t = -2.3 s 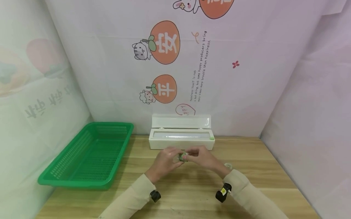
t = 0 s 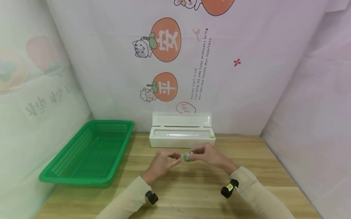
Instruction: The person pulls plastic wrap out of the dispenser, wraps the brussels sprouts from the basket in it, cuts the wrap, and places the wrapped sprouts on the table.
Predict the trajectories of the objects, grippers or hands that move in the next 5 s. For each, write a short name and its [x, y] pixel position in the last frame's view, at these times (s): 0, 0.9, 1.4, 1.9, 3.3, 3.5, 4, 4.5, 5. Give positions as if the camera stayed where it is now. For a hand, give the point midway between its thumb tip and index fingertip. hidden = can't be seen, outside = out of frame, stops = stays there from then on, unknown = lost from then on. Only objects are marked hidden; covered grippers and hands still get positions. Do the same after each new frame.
plastic-wrapped brussels sprout: [188, 157] [183, 153] [181, 148] [179, 148] [178, 151] [179, 151] [180, 152] [181, 157] [185, 160]
left hand: [185, 159] [187, 155] [185, 151] [182, 151] [181, 153] [183, 153] [183, 155] [184, 157] [189, 161]
right hand: [191, 156] [190, 149] [187, 151] [188, 151] [187, 151] [186, 151] [186, 154] [184, 158] [189, 162]

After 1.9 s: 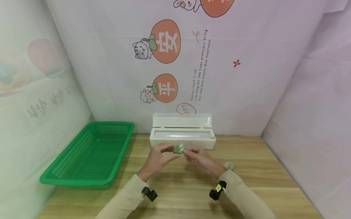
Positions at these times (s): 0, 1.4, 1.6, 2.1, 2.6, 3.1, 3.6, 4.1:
plastic-wrapped brussels sprout: [179, 149] [178, 152] [179, 152] [180, 153] [181, 157] [186, 161] [198, 169] [221, 177]
left hand: [182, 152] [182, 154] [183, 154] [183, 156] [184, 158] [189, 162] [203, 170] [225, 177]
right hand: [188, 152] [187, 152] [187, 152] [186, 155] [185, 159] [189, 163] [201, 171] [225, 178]

